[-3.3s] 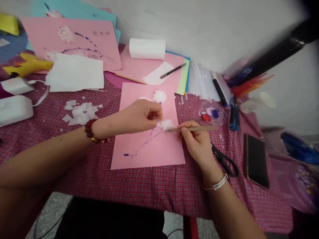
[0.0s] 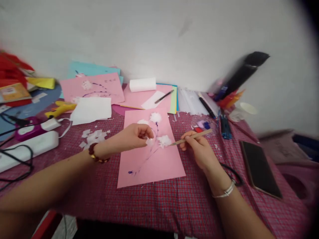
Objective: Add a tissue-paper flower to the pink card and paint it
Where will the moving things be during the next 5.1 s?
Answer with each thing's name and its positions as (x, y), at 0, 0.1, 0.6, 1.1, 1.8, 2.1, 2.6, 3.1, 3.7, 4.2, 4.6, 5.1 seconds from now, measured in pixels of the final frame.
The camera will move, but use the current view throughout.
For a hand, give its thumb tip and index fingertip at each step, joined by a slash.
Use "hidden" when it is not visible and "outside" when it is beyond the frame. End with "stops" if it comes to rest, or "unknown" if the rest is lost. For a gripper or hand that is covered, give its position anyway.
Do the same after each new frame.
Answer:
flat wooden stick: (189, 137) (191, 138) (186, 139) (184, 137) (190, 138) (186, 140) (180, 150) (191, 142) (183, 143) (180, 141) (182, 140) (184, 145)
small white tissue square: (150, 141) (160, 142) (160, 133) (164, 139) (169, 141) (168, 142) (166, 140) hidden hidden hidden hidden hidden
small white tissue square: hidden hidden hidden hidden (112, 146) (112, 146) (112, 146) (112, 146) (120, 137) (157, 140) (162, 144) (162, 145)
left hand: (147, 143)/(152, 141) (154, 142)/(156, 143) (157, 131)/(152, 137) (159, 146)/(158, 147) (163, 142)/(164, 147) (164, 140)/(165, 144) (161, 134)/(165, 137) (119, 134)/(120, 137) (119, 139)/(115, 145) (154, 142)/(151, 142) (156, 145)/(159, 151) (157, 143)/(161, 143)
right hand: (184, 135)/(183, 139) (185, 135)/(183, 139) (178, 139)/(177, 142) (175, 136)/(174, 138) (182, 137)/(180, 140) (178, 139)/(175, 143) (174, 147)/(170, 149) (182, 143)/(182, 147) (176, 146)/(175, 149) (174, 140)/(172, 141) (175, 139)/(173, 140) (176, 143)/(172, 145)

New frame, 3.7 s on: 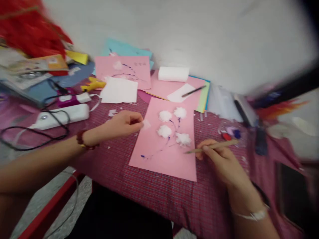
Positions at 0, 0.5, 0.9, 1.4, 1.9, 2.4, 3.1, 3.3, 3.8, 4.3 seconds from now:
flat wooden stick: (211, 147) (208, 143) (209, 143) (214, 149) (203, 156) (229, 149) (215, 156) (209, 162) (200, 159) (211, 149)
small white tissue square: (146, 124) (181, 136) (184, 141) (183, 143) (184, 140) hidden hidden hidden hidden hidden
left hand: (145, 126)/(140, 130) (178, 137)/(176, 136) (178, 140)/(180, 147) (179, 139)/(183, 140) (180, 134)/(183, 137) (178, 139)/(182, 141) (182, 142)/(180, 143) (183, 138)/(179, 141) (182, 137)/(180, 140) (183, 143)/(182, 144)
right hand: (202, 147)/(199, 150) (201, 141)/(197, 141) (202, 140)/(198, 140) (203, 145)/(199, 146) (193, 151)/(187, 149) (215, 143)/(212, 143) (201, 153)/(196, 155) (198, 157)/(192, 157) (193, 153)/(187, 152) (198, 145)/(194, 145)

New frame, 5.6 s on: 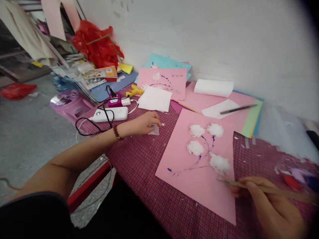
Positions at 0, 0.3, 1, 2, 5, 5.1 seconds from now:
flat wooden stick: hidden hidden (275, 184) (312, 198) hidden (255, 183)
small white tissue square: (155, 130) (161, 124) (216, 158) (223, 170) hidden hidden
small white tissue square: hidden hidden hidden hidden (159, 116) (164, 120)
left hand: (155, 127)/(159, 128) (164, 121)/(162, 122) (224, 158)/(217, 157) (227, 168)/(223, 170) (157, 114)/(156, 116) unknown

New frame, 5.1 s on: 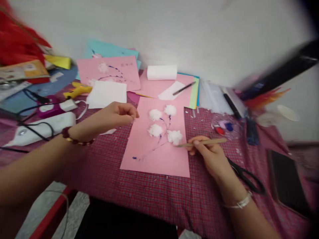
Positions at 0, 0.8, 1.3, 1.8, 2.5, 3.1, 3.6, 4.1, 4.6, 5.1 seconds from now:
flat wooden stick: (201, 143) (204, 140) (210, 145) (201, 151) (212, 143) (211, 143) (210, 144) (204, 141) (214, 142) (204, 147)
small white tissue square: (122, 116) (178, 141) (178, 138) (177, 136) hidden hidden hidden hidden hidden hidden
small white tissue square: hidden hidden hidden hidden hidden hidden (126, 120) (176, 142) (180, 138) (179, 139)
right hand: (194, 140)/(191, 143) (195, 137)/(191, 138) (198, 140)/(194, 143) (190, 146)/(183, 145) (198, 139)/(197, 142) unknown

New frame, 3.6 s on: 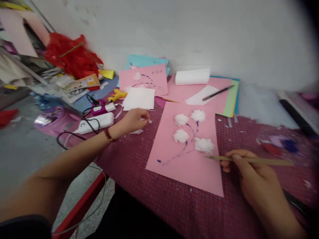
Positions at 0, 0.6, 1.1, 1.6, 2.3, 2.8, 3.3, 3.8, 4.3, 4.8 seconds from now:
flat wooden stick: (248, 160) (239, 154) (255, 159) (239, 163) (253, 162) (248, 160) (243, 158) (236, 156) (249, 160) (236, 163)
small white tissue square: (149, 121) (201, 150) (206, 147) (204, 148) hidden hidden hidden hidden hidden hidden
small white tissue square: hidden hidden hidden hidden hidden hidden (154, 122) (194, 150) (199, 148) (201, 146)
left hand: (144, 120)/(146, 121) (197, 149)/(199, 151) (198, 144)/(200, 150) (199, 143)/(201, 148) (138, 118)/(138, 120) (140, 122)/(140, 124) (155, 121)/(154, 123) (194, 149)/(191, 149) (195, 143)/(195, 148) (196, 142)/(198, 147)
right hand: (227, 151)/(223, 154) (227, 148)/(221, 149) (239, 150)/(233, 152) (223, 156)/(216, 157) (232, 153)/(230, 154) unknown

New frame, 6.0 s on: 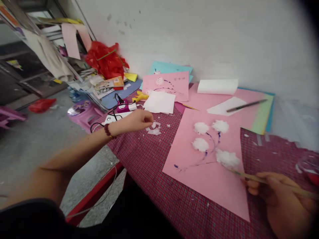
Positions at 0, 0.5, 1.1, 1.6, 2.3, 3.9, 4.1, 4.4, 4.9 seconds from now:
flat wooden stick: (274, 184) (276, 186) (288, 186) (280, 178) (293, 191) hidden hidden (282, 190) (289, 193)
small white tissue square: hidden hidden (236, 167) (229, 168) (230, 166) hidden hidden hidden hidden
left hand: (152, 124)/(152, 125) (159, 123)/(158, 123) (234, 166)/(231, 165) (219, 170)/(218, 172) (223, 161)/(225, 166) (160, 131)/(158, 134) (166, 126)/(165, 128) (156, 134)/(156, 136) (164, 126)/(162, 128)
right hand: (265, 178)/(258, 179) (264, 179)/(257, 179) (267, 172)/(259, 177) (267, 167)/(258, 170) (271, 176)/(263, 181) unknown

